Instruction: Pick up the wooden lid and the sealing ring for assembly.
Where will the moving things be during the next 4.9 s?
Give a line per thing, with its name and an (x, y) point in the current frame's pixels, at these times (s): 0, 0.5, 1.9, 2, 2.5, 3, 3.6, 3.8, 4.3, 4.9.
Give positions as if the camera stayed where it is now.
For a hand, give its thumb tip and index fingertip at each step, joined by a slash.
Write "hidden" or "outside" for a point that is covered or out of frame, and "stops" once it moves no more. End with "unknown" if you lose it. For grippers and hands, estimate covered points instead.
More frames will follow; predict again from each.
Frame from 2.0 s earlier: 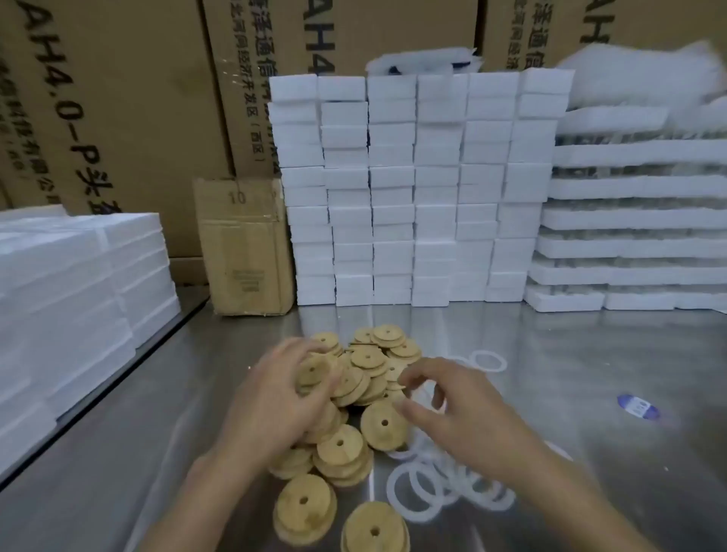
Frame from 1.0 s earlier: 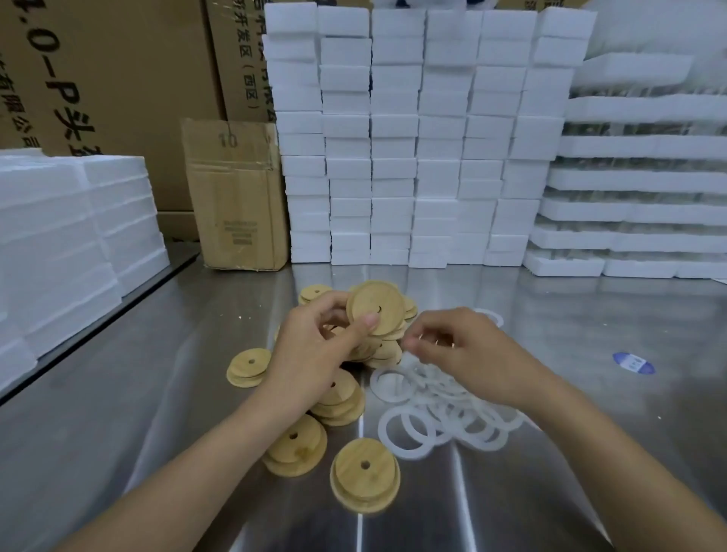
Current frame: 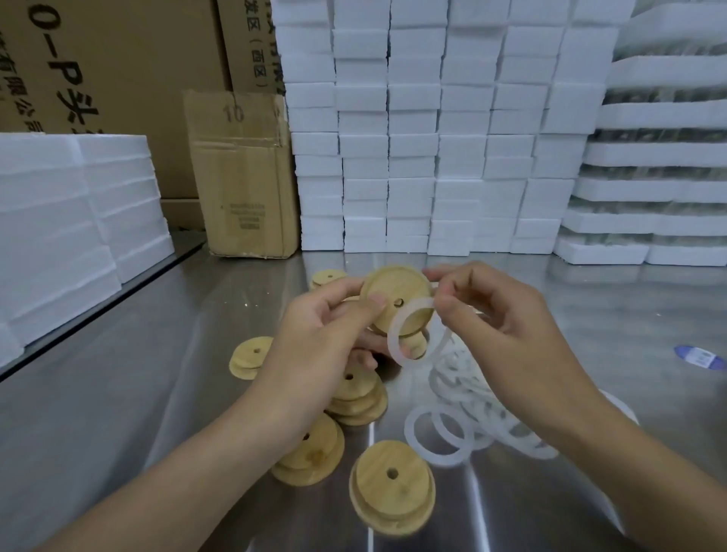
round wooden lid: (396, 300) (410, 330) (411, 344) (411, 344) (408, 336) (399, 332) (393, 338) (393, 338) (424, 345) (428, 337)
translucent sealing ring: (416, 331) (420, 335) (412, 341) (411, 342) (408, 334) (400, 328) (393, 338) (394, 338) (424, 344) (426, 338)
left hand: (376, 295)/(394, 291) (400, 331)/(419, 313) (391, 321)/(398, 312) (391, 323)/(390, 319) (384, 318)/(384, 328) (373, 305)/(377, 313) (372, 317)/(372, 320) (372, 316)/(370, 317) (398, 330)/(396, 340) (402, 335)/(391, 345)
right hand: (435, 295)/(434, 314) (438, 302)/(436, 308) (442, 309)/(439, 320) (440, 308)/(436, 325) (443, 306)/(436, 324) (426, 328)/(435, 339) (416, 358)/(428, 363) (415, 362)/(424, 368) (426, 327)/(410, 325) (435, 322)/(414, 311)

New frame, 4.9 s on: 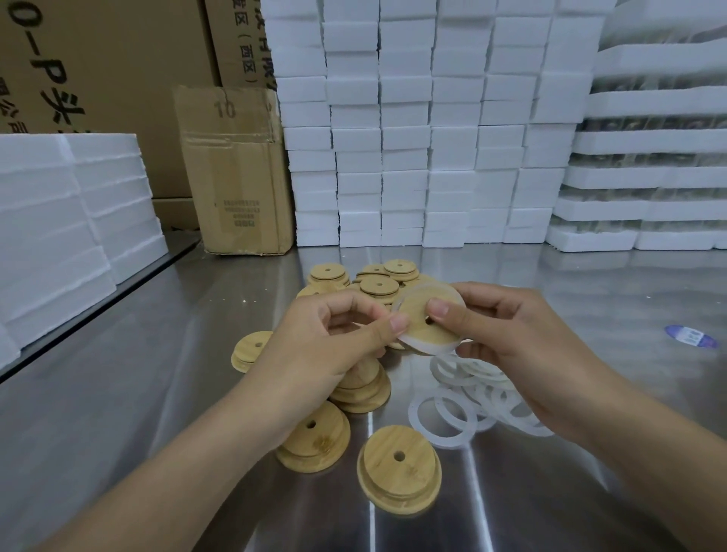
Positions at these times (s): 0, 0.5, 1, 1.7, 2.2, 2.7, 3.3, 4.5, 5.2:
round wooden lid: (431, 319) (434, 317) (431, 305) (443, 314) (442, 307) (438, 308) (448, 306) (438, 300) (438, 307)
translucent sealing ring: (429, 319) (432, 319) (430, 305) (441, 317) (440, 307) (437, 308) (447, 306) (437, 301) (436, 308)
left hand: (406, 317)/(395, 329) (407, 329)/(398, 352) (415, 321)/(408, 351) (408, 322)/(409, 356) (418, 337)/(412, 348) (412, 330)/(406, 338) (402, 331)/(410, 327) (423, 342)/(427, 361) (426, 342)/(419, 357)
right hand: (437, 303)/(415, 295) (444, 298)/(421, 301) (431, 305)/(431, 301) (443, 288)/(419, 304) (432, 296)/(424, 289) (436, 294)/(426, 288) (447, 287)/(434, 286) (440, 290)/(422, 287) (440, 290)/(420, 296)

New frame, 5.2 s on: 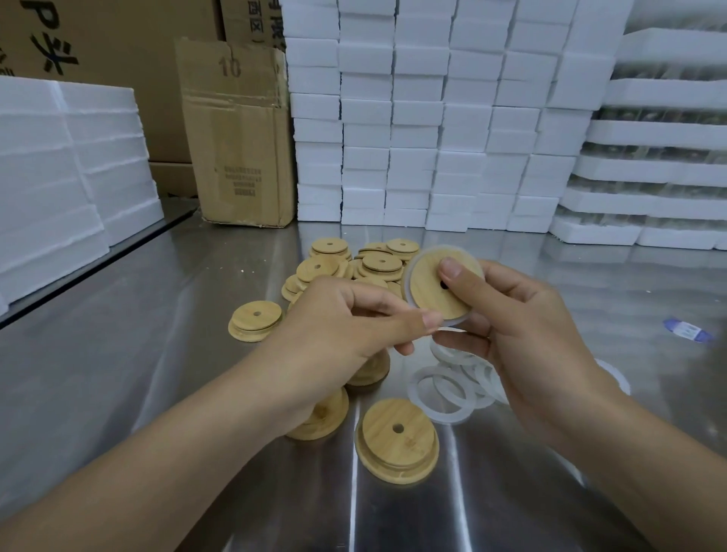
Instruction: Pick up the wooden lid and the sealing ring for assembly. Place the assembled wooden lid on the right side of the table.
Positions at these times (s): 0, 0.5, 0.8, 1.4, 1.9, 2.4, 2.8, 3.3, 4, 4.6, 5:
round wooden lid: (444, 285) (451, 278) (450, 283) (508, 253) (605, 305) (508, 234) stops
translucent sealing ring: (443, 285) (450, 280) (449, 284) (508, 253) (605, 303) (508, 233) stops
round wooden lid: (317, 269) (317, 269) (317, 269) (317, 269) (317, 269) (317, 269) (317, 269) (325, 264) (346, 258) (412, 290) (420, 297)
translucent sealing ring: hidden hidden hidden hidden (516, 280) (516, 280) (516, 280) (516, 280) (522, 261) (418, 278) (418, 296)
left hand: (433, 315)/(424, 332) (427, 318)/(420, 314) (435, 319)/(410, 318) (428, 310)/(415, 242) (416, 306)/(428, 295) (416, 306)/(429, 302) (388, 322)/(383, 274) (352, 271)/(338, 244) (366, 231)/(363, 229) (415, 233)/(439, 265) (416, 290)/(433, 250)
right hand: (452, 263)/(429, 271) (462, 253)/(434, 263) (462, 259)/(432, 273) (493, 254)/(509, 234) (612, 284)/(643, 288) (579, 307)/(568, 294) (566, 302)/(555, 298) (541, 291)/(528, 282) (551, 248)/(545, 252) (448, 276)/(453, 272) (446, 285)/(449, 285)

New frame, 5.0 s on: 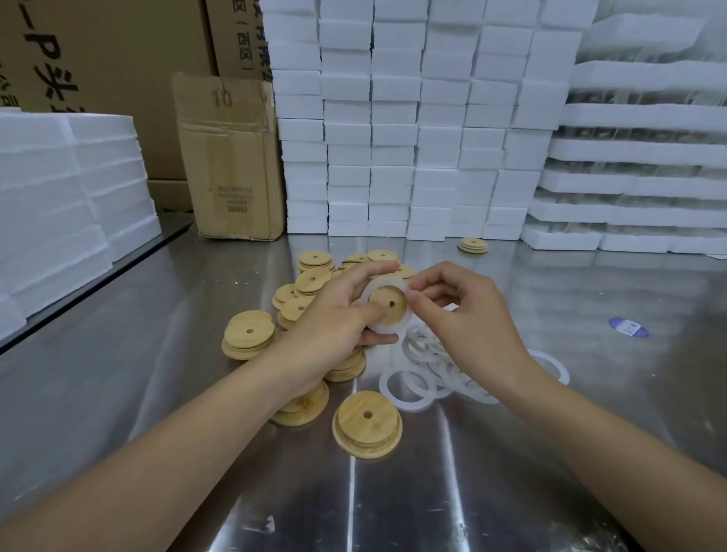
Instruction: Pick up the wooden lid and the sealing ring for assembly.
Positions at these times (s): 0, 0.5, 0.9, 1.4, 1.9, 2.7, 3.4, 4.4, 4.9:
round wooden lid: (386, 305) (390, 306) (388, 308) (383, 300) (371, 298) (403, 282) (432, 313) (435, 296) (433, 296)
translucent sealing ring: (387, 304) (390, 303) (391, 301) (387, 294) (374, 297) (404, 279) (429, 310) (432, 296) (431, 296)
left hand: (385, 298)/(399, 264) (385, 285)/(403, 280) (379, 280)/(397, 272) (371, 275)/(391, 264) (356, 268)/(374, 260) (381, 279)/(374, 296) (400, 304)/(389, 331) (405, 304)/(409, 320) (408, 309)/(408, 322)
right hand: (410, 294)/(411, 294) (414, 288)/(415, 297) (416, 292)/(413, 301) (413, 297)/(413, 307) (393, 314)/(397, 327) (414, 282)/(411, 292) (415, 280)/(413, 299) (429, 264)/(420, 280) (431, 263)/(418, 278)

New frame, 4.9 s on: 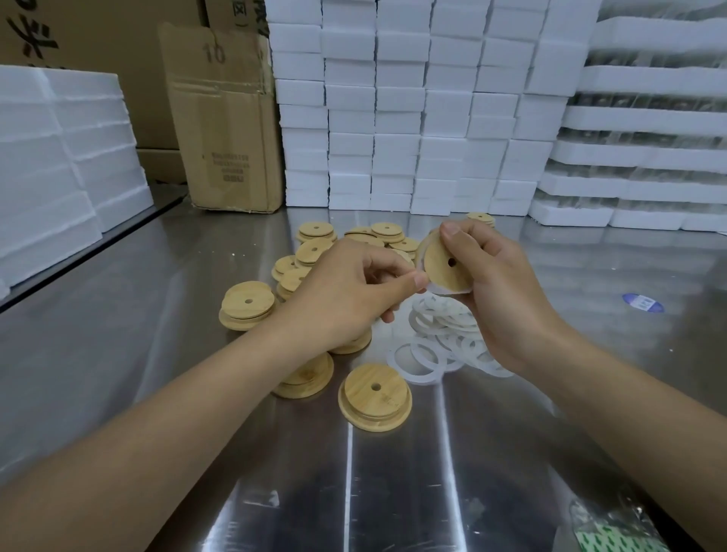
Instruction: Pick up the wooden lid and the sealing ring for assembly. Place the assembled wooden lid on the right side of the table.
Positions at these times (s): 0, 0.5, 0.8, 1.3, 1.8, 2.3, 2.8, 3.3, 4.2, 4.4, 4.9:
round wooden lid: (448, 262) (436, 268) (453, 260) (455, 256) (491, 243) (522, 286) (534, 285) (440, 229) stops
translucent sealing ring: (444, 263) (432, 269) (449, 263) (453, 257) (491, 242) (522, 285) (534, 284) (439, 227) stops
round wooden lid: hidden hidden hidden hidden hidden hidden hidden hidden (353, 281) (349, 277) (374, 235)
left hand: (419, 277)/(418, 291) (421, 289)/(411, 308) (428, 285)/(429, 298) (434, 281)/(431, 291) (403, 261)/(409, 268) (399, 269)/(409, 273) (405, 273)/(416, 278) (407, 272)/(417, 278) (370, 285)/(371, 263) (363, 282)/(373, 263) (362, 198)/(375, 223)
right hand: (444, 228)/(430, 245) (433, 238)/(427, 245) (441, 223)/(438, 257) (449, 218)/(440, 242) (487, 225)/(492, 228) (525, 256)/(532, 264) (534, 268)/(536, 269) (530, 285)/(497, 239) (516, 284)/(487, 273) (500, 276)/(487, 276) (429, 314)/(428, 287)

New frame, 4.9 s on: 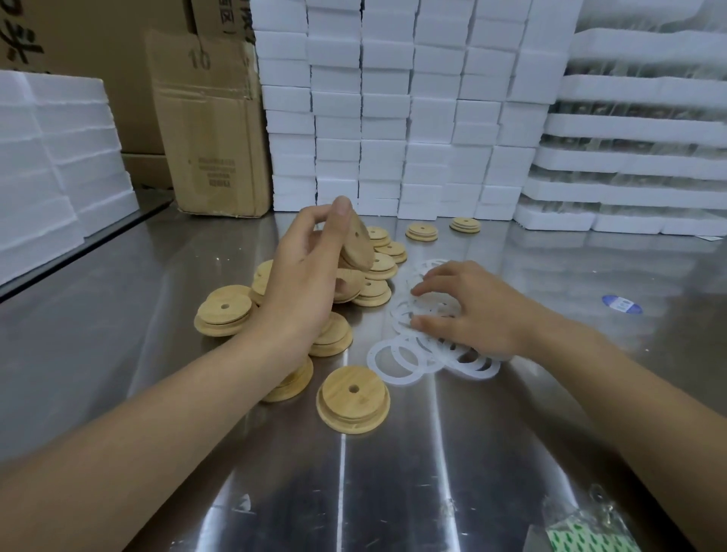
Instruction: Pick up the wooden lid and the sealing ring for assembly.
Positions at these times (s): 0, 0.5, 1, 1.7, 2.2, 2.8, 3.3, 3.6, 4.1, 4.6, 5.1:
round wooden lid: (353, 238) (367, 255) (385, 268) (385, 268) (385, 280) (387, 280) (382, 275) (374, 278) (373, 272) (366, 265) (372, 268)
translucent sealing ring: (435, 307) (443, 247) (397, 247) (385, 274) (384, 282) (386, 279) (384, 269) (376, 272) (378, 264) (368, 260) (374, 266)
left hand: (340, 202)/(354, 226) (364, 254)/(361, 232) (360, 292)/(390, 251) (381, 271)/(373, 231) (383, 265)/(386, 241) (381, 259)/(390, 248) (373, 251)/(384, 242) (366, 251)/(376, 248) (363, 245)/(373, 242) (353, 241)/(363, 236) (361, 246)/(375, 240)
right hand: (411, 317)/(412, 290) (444, 241)/(439, 253) (418, 238)/(407, 237) (410, 264)/(408, 241) (401, 259)/(403, 255) (411, 257)/(411, 265) (410, 252)/(411, 264) (404, 259)/(405, 269) (412, 252)/(411, 264) (400, 265)/(402, 281) (397, 277)/(406, 278)

